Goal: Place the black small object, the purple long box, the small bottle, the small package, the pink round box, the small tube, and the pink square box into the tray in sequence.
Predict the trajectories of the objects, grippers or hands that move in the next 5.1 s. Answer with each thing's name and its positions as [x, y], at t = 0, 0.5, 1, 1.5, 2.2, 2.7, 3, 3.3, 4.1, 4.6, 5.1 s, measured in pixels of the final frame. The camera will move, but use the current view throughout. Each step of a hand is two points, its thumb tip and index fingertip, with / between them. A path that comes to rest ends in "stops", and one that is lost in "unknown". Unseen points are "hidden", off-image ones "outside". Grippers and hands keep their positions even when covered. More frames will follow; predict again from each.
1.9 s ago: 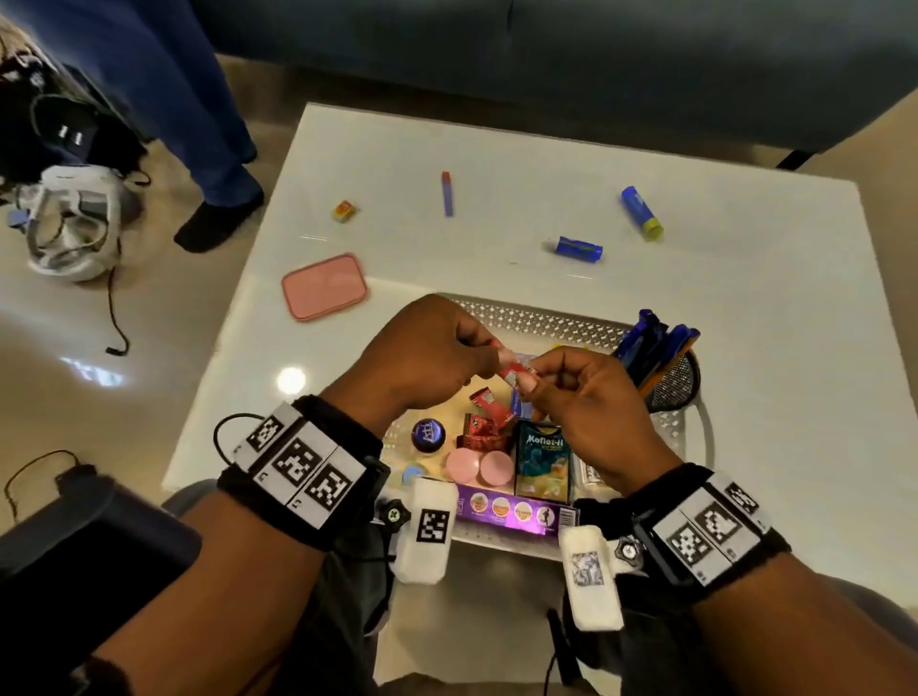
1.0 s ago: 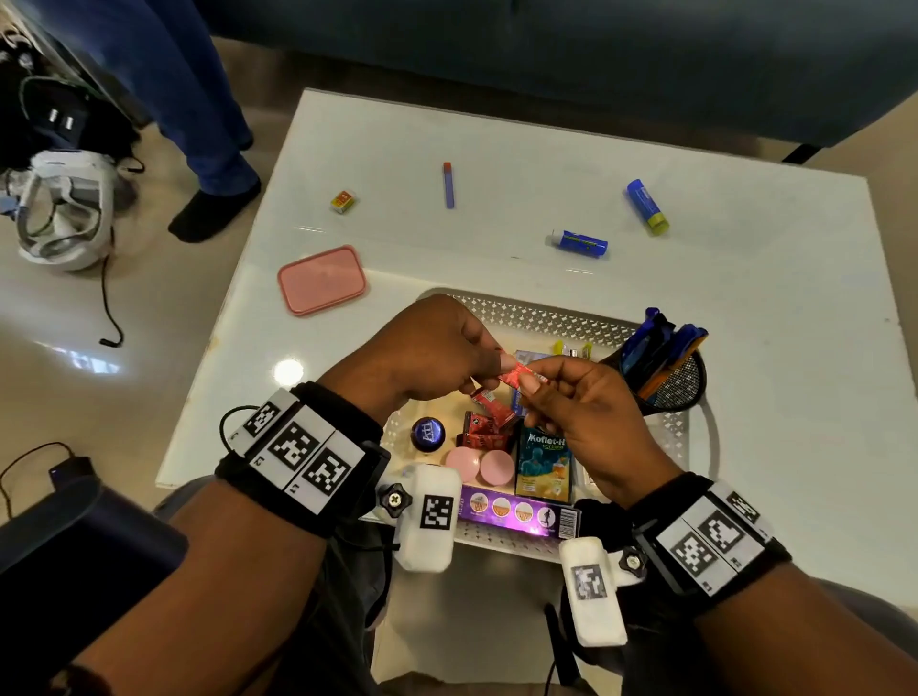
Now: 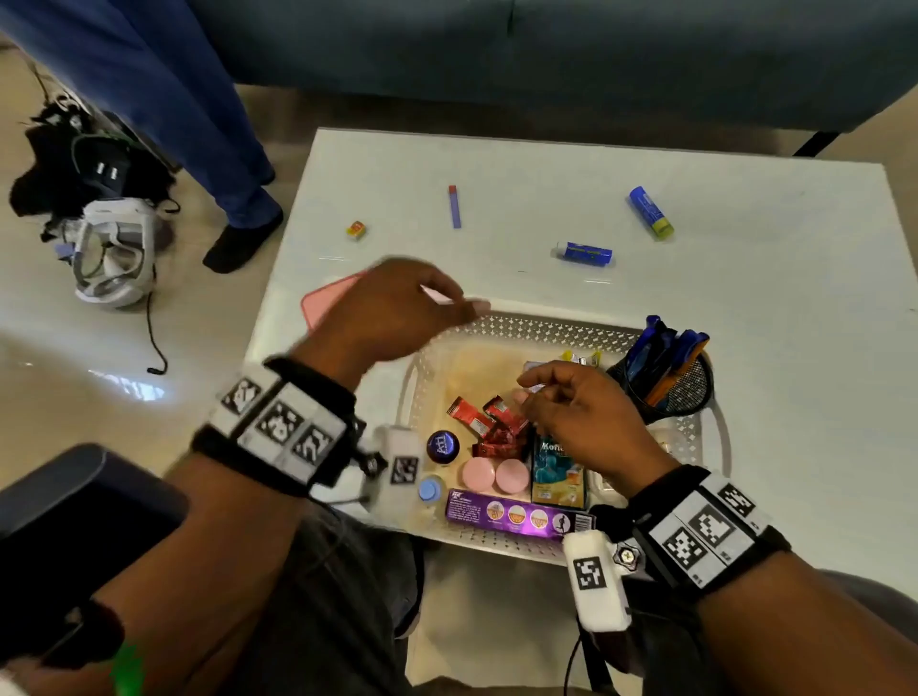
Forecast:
tiny yellow package: [356, 230] [405, 275] [464, 328] [533, 391] hidden hidden hidden hidden hidden hidden [533, 353]
left hand: [492, 301]/[465, 305] [370, 260]/[370, 237] [441, 256]/[445, 258] [459, 378]/[458, 363] [420, 304]/[408, 317] [457, 322]/[443, 330] [466, 327]/[453, 336] [460, 327]/[448, 333] [457, 309]/[448, 318] [462, 308]/[453, 316] [451, 297]/[443, 307]
right hand: [513, 391]/[517, 383] [522, 396]/[527, 384] [554, 370]/[556, 365] [539, 398]/[528, 396] [476, 441]/[487, 422] [515, 431]/[527, 431] [520, 418]/[520, 405] [505, 419]/[507, 405] [537, 352]/[522, 335] [513, 317]/[514, 315] [547, 246]/[556, 235]

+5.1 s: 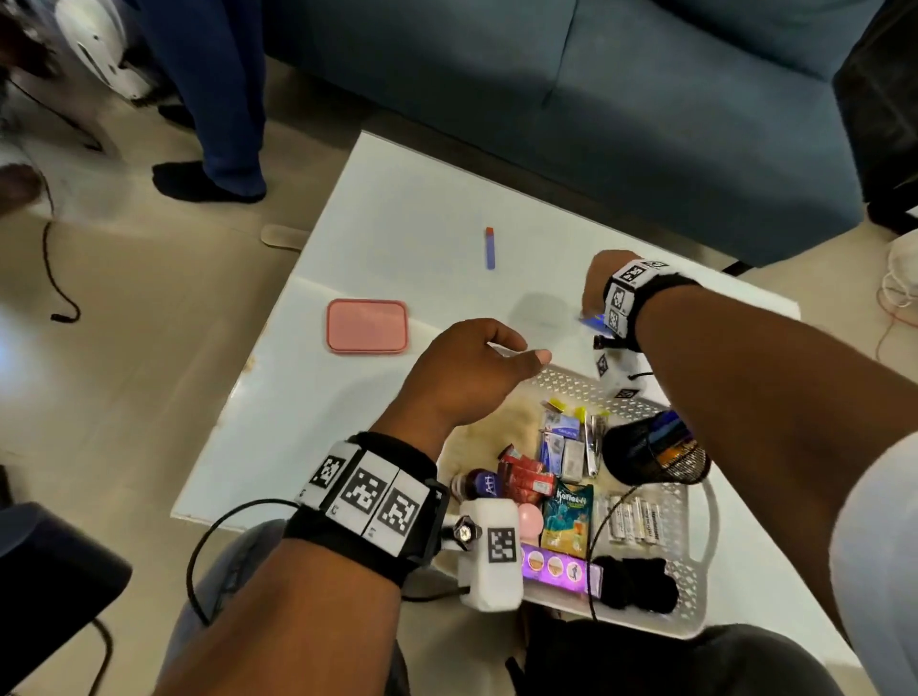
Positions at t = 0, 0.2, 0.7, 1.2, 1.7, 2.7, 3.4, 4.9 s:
blue tube with white end: [594, 323] [592, 320] [592, 311] [592, 298] [593, 282] [570, 415] [520, 439] [485, 443]
blue tube with yellow-green end: hidden hidden hidden hidden [562, 312] [538, 408] [496, 451] [491, 462]
left hand: [546, 348]/[525, 353] [547, 351]/[525, 351] [548, 352]/[528, 354] [546, 350]/[526, 350] [581, 368]/[554, 352] [555, 447]/[552, 391] [562, 390]/[530, 370] [560, 370]/[524, 373]
right hand: [586, 311]/[600, 304] [579, 307]/[610, 300] [615, 274]/[622, 268] [611, 308]/[614, 303] [547, 299]/[562, 286] [547, 409]/[549, 394] [505, 448]/[509, 422] [487, 425]/[486, 402]

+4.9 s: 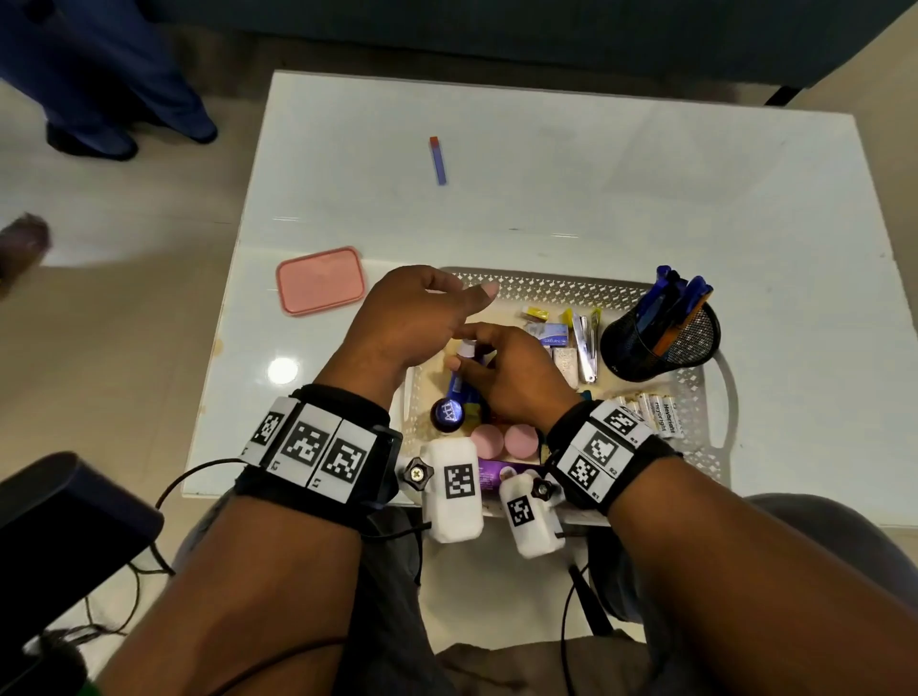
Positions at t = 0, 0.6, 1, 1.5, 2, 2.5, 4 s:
thin purple tube with orange cap: [438, 161] [438, 161] [438, 161] [442, 176] [431, 166] [515, 190] [498, 348]
left hand: [496, 275]/[468, 289] [485, 275]/[461, 290] [490, 253]/[469, 271] [470, 161]/[437, 152] [448, 155]/[412, 150] [512, 178]/[515, 183] [436, 242]/[426, 253]
right hand: [451, 354]/[449, 331] [477, 364]/[458, 321] [583, 288]/[574, 276] [593, 339]/[578, 306] [585, 341]/[568, 313] [578, 330]/[566, 307] [536, 347]/[523, 338]

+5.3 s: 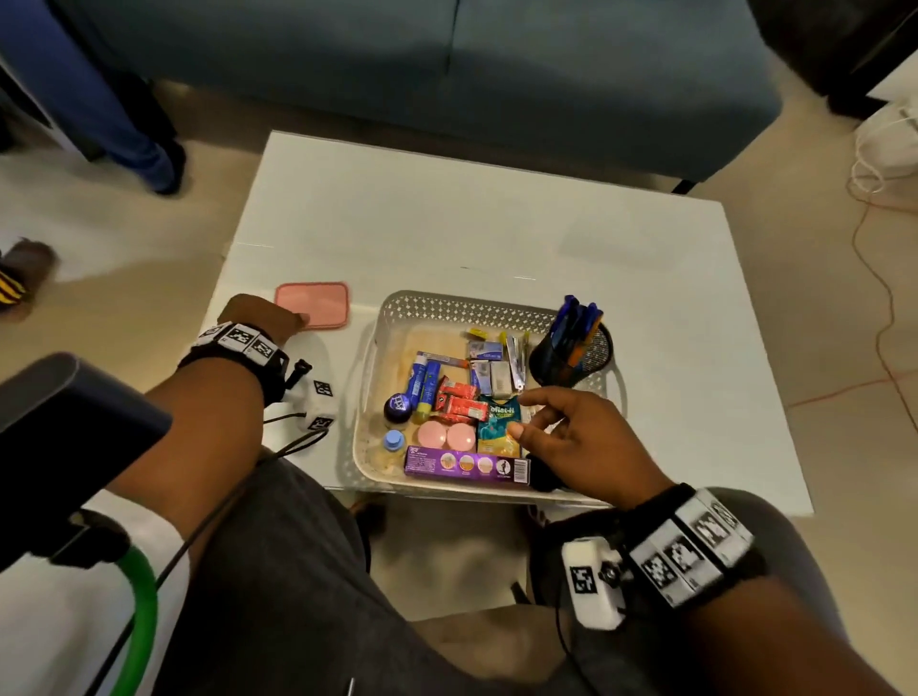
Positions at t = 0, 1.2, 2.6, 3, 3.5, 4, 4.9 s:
pink rectangular box lid: [311, 304] [511, 341] [557, 401] [552, 410] [548, 417] [553, 419] [550, 409]
left hand: [309, 317]/[272, 327] [482, 369]/[477, 377] [541, 405]/[527, 391] [541, 413]/[525, 390] [538, 416]/[520, 396] [530, 421]/[523, 397] [531, 419]/[527, 383]
right hand: [510, 424]/[513, 400] [521, 409]/[543, 338] [582, 447]/[584, 364] [577, 449]/[587, 353] [575, 442]/[584, 361] [571, 442]/[581, 362] [555, 439]/[572, 357]

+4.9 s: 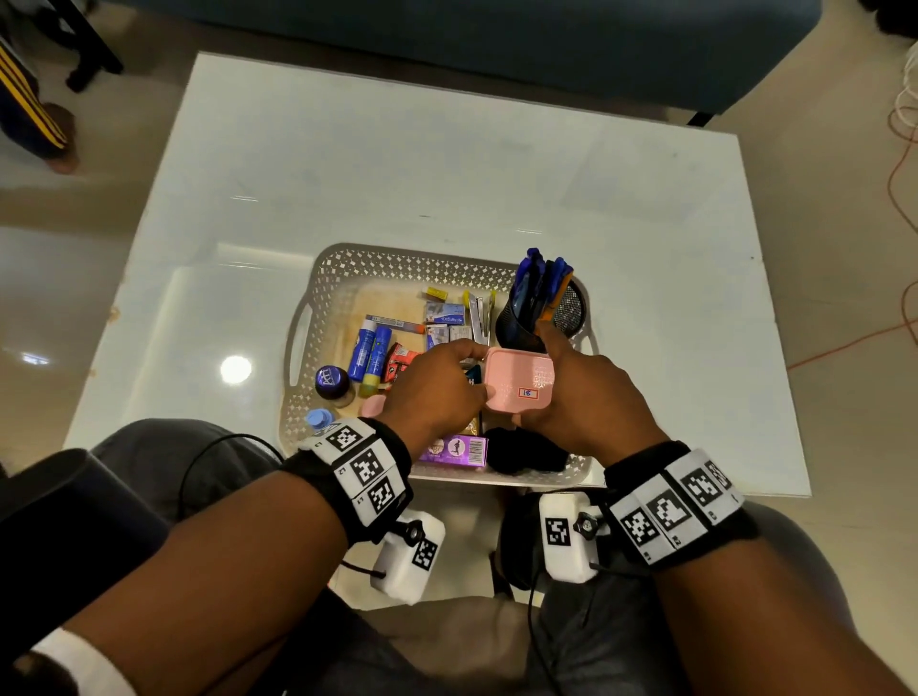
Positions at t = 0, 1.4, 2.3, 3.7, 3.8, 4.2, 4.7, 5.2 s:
grey perforated tray: [445, 360] [445, 360] [445, 360] [446, 357] [443, 352] [439, 354] [439, 339] [434, 307]
left hand: [491, 391]/[489, 350] [506, 452]/[507, 392] [515, 393]/[504, 387] [283, 401]/[293, 379] [289, 403]/[297, 380] [318, 439]/[304, 385] [330, 420]/[308, 368] [319, 386]/[265, 302]
right hand: [513, 416]/[538, 320] [504, 479]/[514, 448] [502, 427]/[517, 407] [546, 458]/[579, 389] [530, 467]/[589, 368] [522, 473]/[603, 354] [522, 453]/[598, 351] [515, 418]/[571, 348]

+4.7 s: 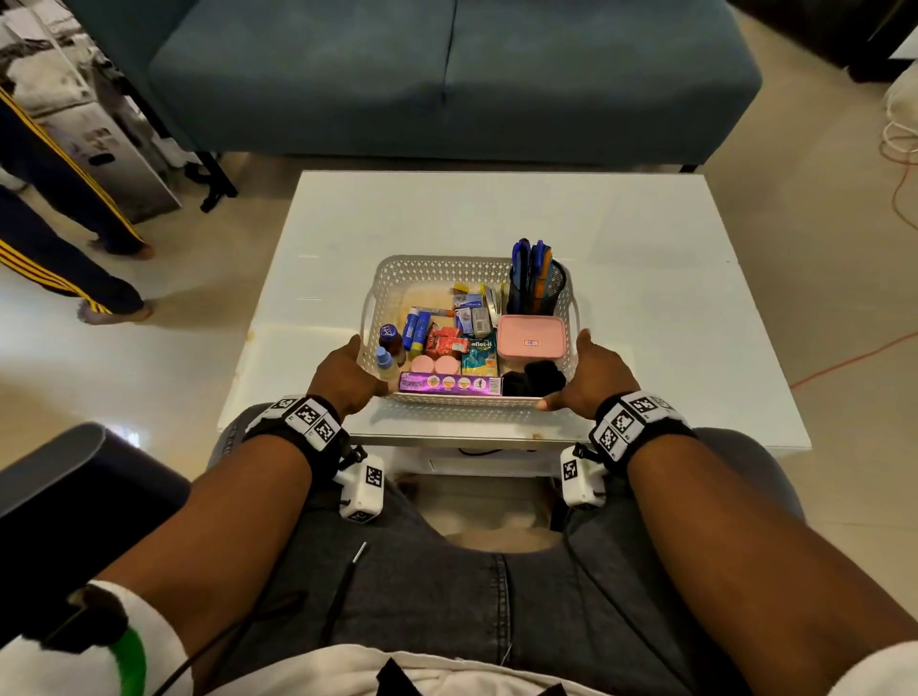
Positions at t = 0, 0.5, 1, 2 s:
grey perforated tray: [470, 332] [464, 311] [442, 279] [358, 198]
left hand: [394, 389]/[378, 356] [385, 372]/[347, 317] [372, 336]/[333, 291] [299, 226]/[292, 222]
right hand: [538, 404]/[590, 327] [530, 380]/[570, 329] [503, 342]/[540, 301] [416, 241]/[441, 217]

